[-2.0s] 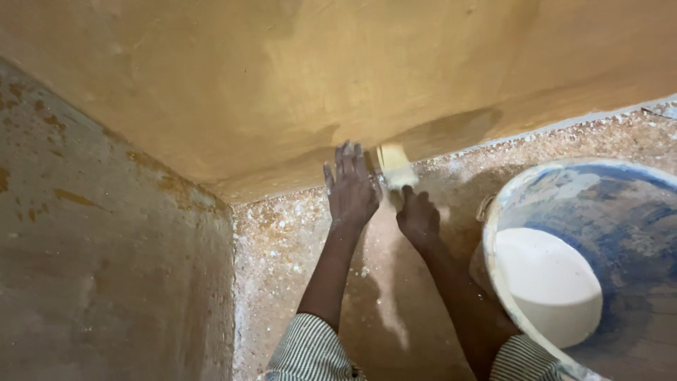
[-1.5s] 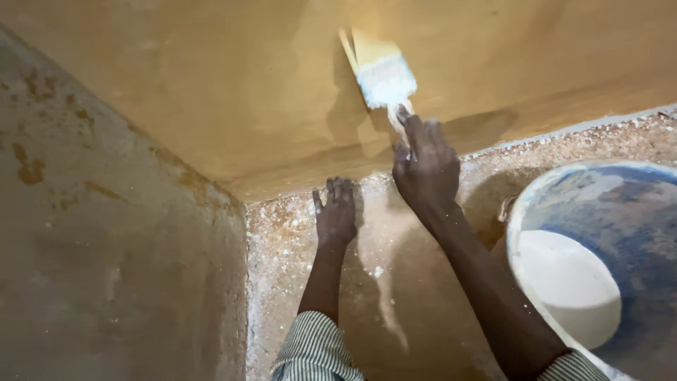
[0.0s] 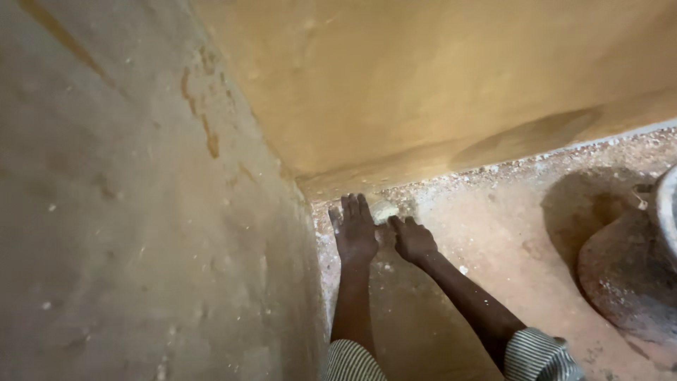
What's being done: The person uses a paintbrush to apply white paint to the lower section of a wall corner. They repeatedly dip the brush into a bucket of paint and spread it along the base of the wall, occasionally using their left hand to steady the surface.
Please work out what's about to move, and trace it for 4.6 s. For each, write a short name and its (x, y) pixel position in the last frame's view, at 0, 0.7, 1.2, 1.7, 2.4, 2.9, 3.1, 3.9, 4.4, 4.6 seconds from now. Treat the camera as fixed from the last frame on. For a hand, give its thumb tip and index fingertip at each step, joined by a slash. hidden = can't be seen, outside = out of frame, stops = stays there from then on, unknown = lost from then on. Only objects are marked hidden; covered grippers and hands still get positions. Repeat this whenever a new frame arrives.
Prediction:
paintbrush: (386, 213) (351, 135) (394, 171) (449, 91) (547, 34) (476, 181) (533, 72) (510, 152) (580, 71) (526, 178)
left hand: (366, 234)/(357, 194) (338, 234)/(329, 200) (350, 230)/(342, 188) (379, 210)/(377, 176) (426, 201)/(419, 161) (441, 167)/(448, 127) (437, 171)/(441, 128) (454, 183)/(466, 147) (448, 200)/(454, 167) (450, 201)/(457, 166)
right hand: (400, 238)/(392, 218) (370, 179)/(368, 163) (410, 198)/(408, 179) (459, 143)/(461, 123) (547, 110)/(559, 83) (491, 194)/(487, 189) (551, 122)/(551, 102) (521, 167)/(518, 160) (566, 124)/(583, 106) (532, 203)/(529, 187)

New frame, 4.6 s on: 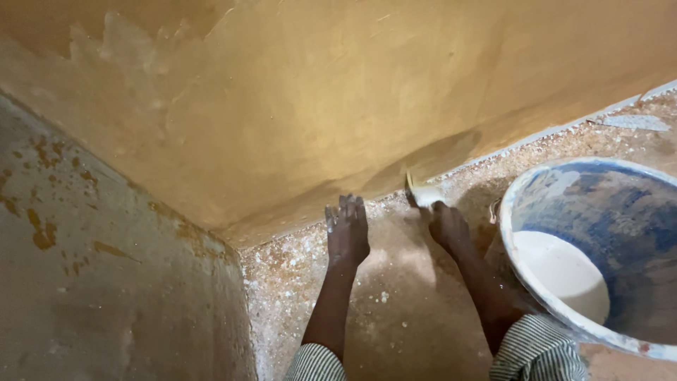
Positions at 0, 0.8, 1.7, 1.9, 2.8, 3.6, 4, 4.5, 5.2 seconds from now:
paintbrush: (427, 197) (371, 86) (308, 78) (309, 155) (228, 182) (323, 134) (353, 204) (386, 136) (479, 47)
left hand: (356, 233)/(356, 200) (298, 245)/(286, 212) (289, 251)/(277, 216) (276, 250)/(264, 217) (247, 282)/(233, 252) (282, 234)/(273, 199) (303, 217)/(303, 181) (346, 205)/(345, 174) (398, 225)/(392, 192)
right hand: (436, 219)/(433, 204) (385, 143)/(389, 121) (346, 141)/(343, 120) (329, 184)/(324, 168) (263, 219)/(250, 199) (349, 184)/(350, 166) (372, 216)/(365, 202) (398, 168)/(398, 152) (501, 105)/(502, 81)

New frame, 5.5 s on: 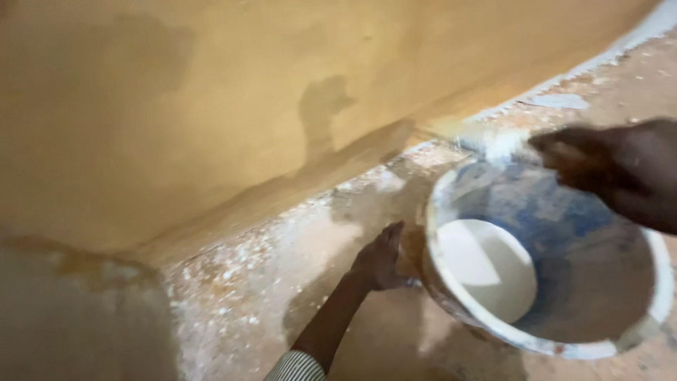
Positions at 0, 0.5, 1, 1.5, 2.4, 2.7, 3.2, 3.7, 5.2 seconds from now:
paintbrush: (495, 142) (486, 222) (497, 274) (487, 264) (494, 195) (496, 210) (497, 202) (524, 239) (326, 60)
left hand: (417, 286)/(399, 221) (450, 308)/(434, 228) (452, 309)/(432, 244) (448, 306)/(434, 248) (450, 312)/(447, 262) (454, 312)/(436, 247) (465, 318)/(449, 255) (521, 364)/(510, 302) (222, 175)/(195, 146)
right hand: (557, 175)/(535, 139) (508, 224)/(507, 222) (512, 262)/(499, 249) (503, 255)/(477, 246) (552, 230)/(526, 206) (544, 229)/(542, 213) (535, 223)/(537, 221) (579, 243)/(578, 242) (360, 89)/(360, 80)

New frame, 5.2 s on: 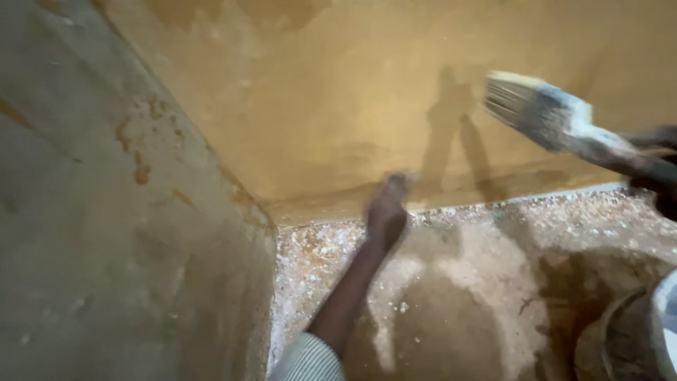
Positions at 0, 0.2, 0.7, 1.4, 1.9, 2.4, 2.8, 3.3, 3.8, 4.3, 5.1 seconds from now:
paintbrush: (557, 119) (402, 59) (318, 50) (603, 3) (258, 80) (574, 30) (608, 7) (548, 178) outside (510, 178) (497, 133)
left hand: (399, 180)/(391, 153) (305, 148)/(285, 108) (281, 144)/(246, 86) (336, 146)/(314, 91) (308, 137)/(282, 82) (367, 156)/(363, 100) (410, 169)/(405, 118) (460, 170)/(465, 123) (413, 186)/(442, 151) (455, 162)/(454, 120) (434, 160)/(428, 113)
right hand: (586, 147)/(580, 140) (451, 118)/(452, 97) (348, 100)/(354, 70) (590, 61)/(616, 46) (316, 146)/(314, 109) (566, 93)/(583, 68) (613, 86)/(633, 56) (572, 192)/(564, 186) (657, 55)/(669, 28) (536, 198)/(523, 186) (533, 168)/(513, 150)

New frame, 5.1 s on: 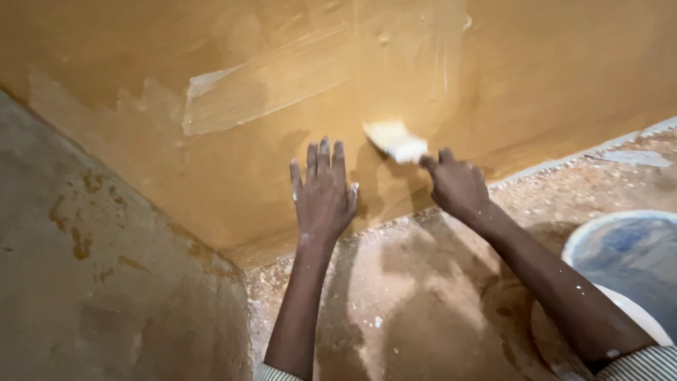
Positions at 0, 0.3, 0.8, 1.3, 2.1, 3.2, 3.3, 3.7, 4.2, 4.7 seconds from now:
paintbrush: (406, 148) (420, 164) (465, 11) (451, 135) (389, 214) (369, 72) (367, 58) (322, 179) (380, 117) (398, 100)
left hand: (351, 185)/(335, 142) (352, 169)/(340, 122) (371, 167)/(358, 121) (375, 159)/(364, 114) (371, 208)/(361, 174) (389, 250)/(387, 206) (384, 250)/(382, 207) (350, 218)/(343, 178) (337, 198)/(323, 161) (346, 195)/(342, 176)
right hand: (443, 175)/(424, 161) (456, 182)/(437, 168) (513, 78)/(498, 58) (485, 154)/(467, 141) (420, 228)/(407, 216) unknown

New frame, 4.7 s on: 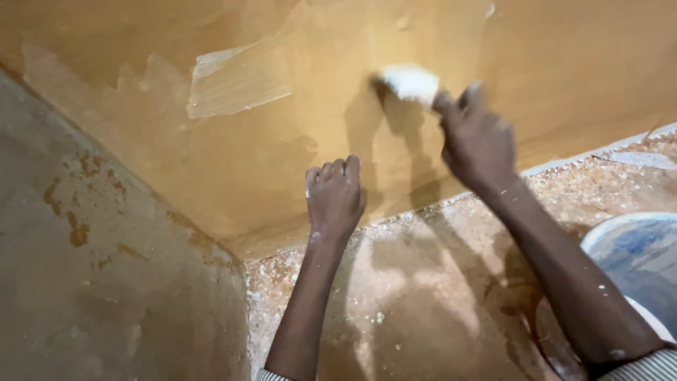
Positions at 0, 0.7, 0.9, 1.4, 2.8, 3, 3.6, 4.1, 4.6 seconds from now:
paintbrush: (414, 85) (409, 195) (433, 93) (443, 176) (518, 0) (501, 10) (485, 56) outside outside
left hand: (356, 185)/(352, 165) (349, 185)/(359, 156) (347, 195)/(356, 168) (386, 192)/(380, 161) (392, 189)/(376, 152) (378, 174)/(357, 135) (353, 133)/(332, 83) (344, 93)/(325, 33) (372, 83)/(359, 17)
right hand: (448, 124)/(439, 103) (431, 200)/(428, 189) (474, 137)/(464, 126) (470, 209)/(461, 196) (553, 49)/(548, 40) (532, 71)/(533, 54) (537, 75)/(528, 64) (551, 32)/(537, 14) outside

